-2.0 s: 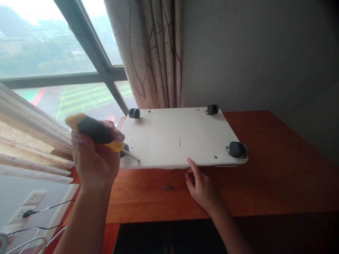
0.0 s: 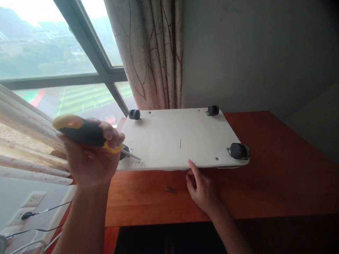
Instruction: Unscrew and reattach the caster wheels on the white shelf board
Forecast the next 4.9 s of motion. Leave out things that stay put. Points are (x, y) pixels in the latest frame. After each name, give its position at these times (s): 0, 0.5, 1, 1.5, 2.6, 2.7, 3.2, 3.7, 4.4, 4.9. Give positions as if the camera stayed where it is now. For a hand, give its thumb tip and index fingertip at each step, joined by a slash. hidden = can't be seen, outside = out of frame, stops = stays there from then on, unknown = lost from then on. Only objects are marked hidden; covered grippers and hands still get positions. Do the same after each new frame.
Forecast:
yellow and black screwdriver: (93, 136) (77, 148) (59, 145) (95, 98) (131, 82) (134, 82) (140, 85) stops
small metal screw: (170, 190) (170, 190) (162, 148) (156, 114) (144, 113) (145, 113) stops
left hand: (48, 121)/(98, 125) (31, 144)/(81, 130) (12, 152)/(63, 129) (86, 87)/(90, 83) (132, 73)/(131, 69) (136, 74)/(134, 69) (144, 79)/(141, 74) (143, 78)/(139, 73) (140, 74)/(139, 69) (142, 78)/(140, 72)
right hand: (190, 179)/(189, 161) (173, 194)/(168, 184) (163, 191)/(158, 192) (156, 111)/(154, 111) (189, 166)/(183, 156) (195, 178)/(190, 164) (192, 180)/(194, 162) stops

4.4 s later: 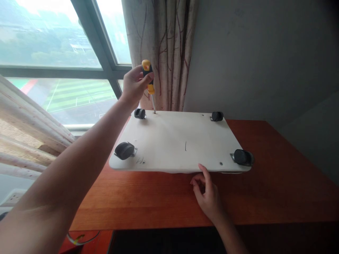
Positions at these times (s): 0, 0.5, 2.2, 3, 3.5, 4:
left hand: (155, 75)/(151, 69) (156, 78)/(152, 72) (144, 62)/(154, 70) (158, 72)/(151, 72) (159, 73)/(147, 73) (154, 79)/(143, 78)

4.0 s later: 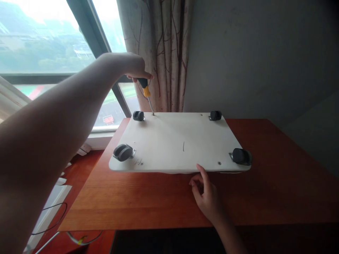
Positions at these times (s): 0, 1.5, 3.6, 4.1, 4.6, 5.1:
left hand: (152, 82)/(141, 81) (152, 83)/(143, 82) (152, 83)/(142, 82) (149, 82)/(149, 79) (149, 82)/(145, 82) (146, 85)/(143, 83)

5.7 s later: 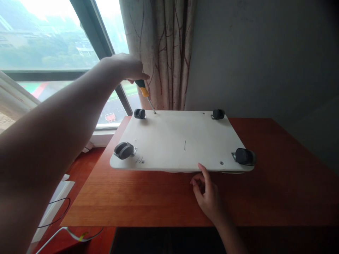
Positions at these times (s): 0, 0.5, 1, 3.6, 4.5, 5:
yellow and black screwdriver: (142, 87) (146, 88) (149, 86) hidden (150, 88) (150, 88)
left hand: (149, 80)/(137, 80) (150, 85)/(142, 84) (150, 85)/(151, 78) unknown

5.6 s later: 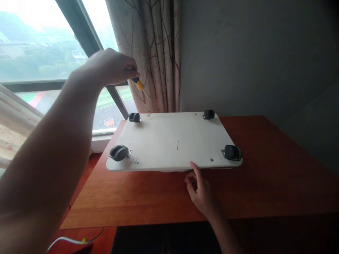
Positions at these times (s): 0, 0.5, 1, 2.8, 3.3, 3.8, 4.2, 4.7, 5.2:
yellow and black screwdriver: (138, 83) (156, 150) (187, 207) (226, 134) (229, 129) (232, 124) (220, 134) (220, 138) (216, 133)
white shelf board with casters: (174, 140) (174, 140) (174, 140) (174, 142) (172, 140) (169, 139) (165, 147) (173, 152) (165, 149)
left hand: (139, 79)/(131, 75) (143, 150)/(149, 147) (184, 201)/(185, 195) (121, 143)/(124, 133) unknown
right hand: (189, 183)/(191, 163) (190, 186)/(190, 167) (190, 199)/(183, 185) (225, 139)/(225, 131) unknown

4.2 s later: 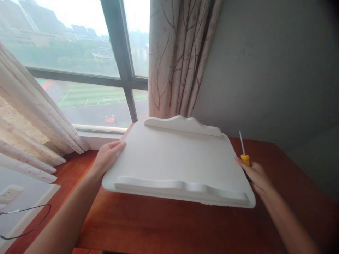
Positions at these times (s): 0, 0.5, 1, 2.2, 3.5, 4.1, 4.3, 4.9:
yellow and black screwdriver: (245, 159) (244, 162) (243, 157) (196, 160) (258, 169) stops
white shelf board with casters: (180, 161) (182, 166) (182, 164) (178, 165) (233, 161) (244, 157) (244, 156) (248, 159)
right hand: (234, 160)/(236, 164) (234, 163)/(236, 168) (240, 161)/(236, 155) (208, 166)/(207, 154) (298, 181)/(284, 177) (309, 178)/(295, 173) (311, 178)/(295, 173) (224, 180)/(215, 172)

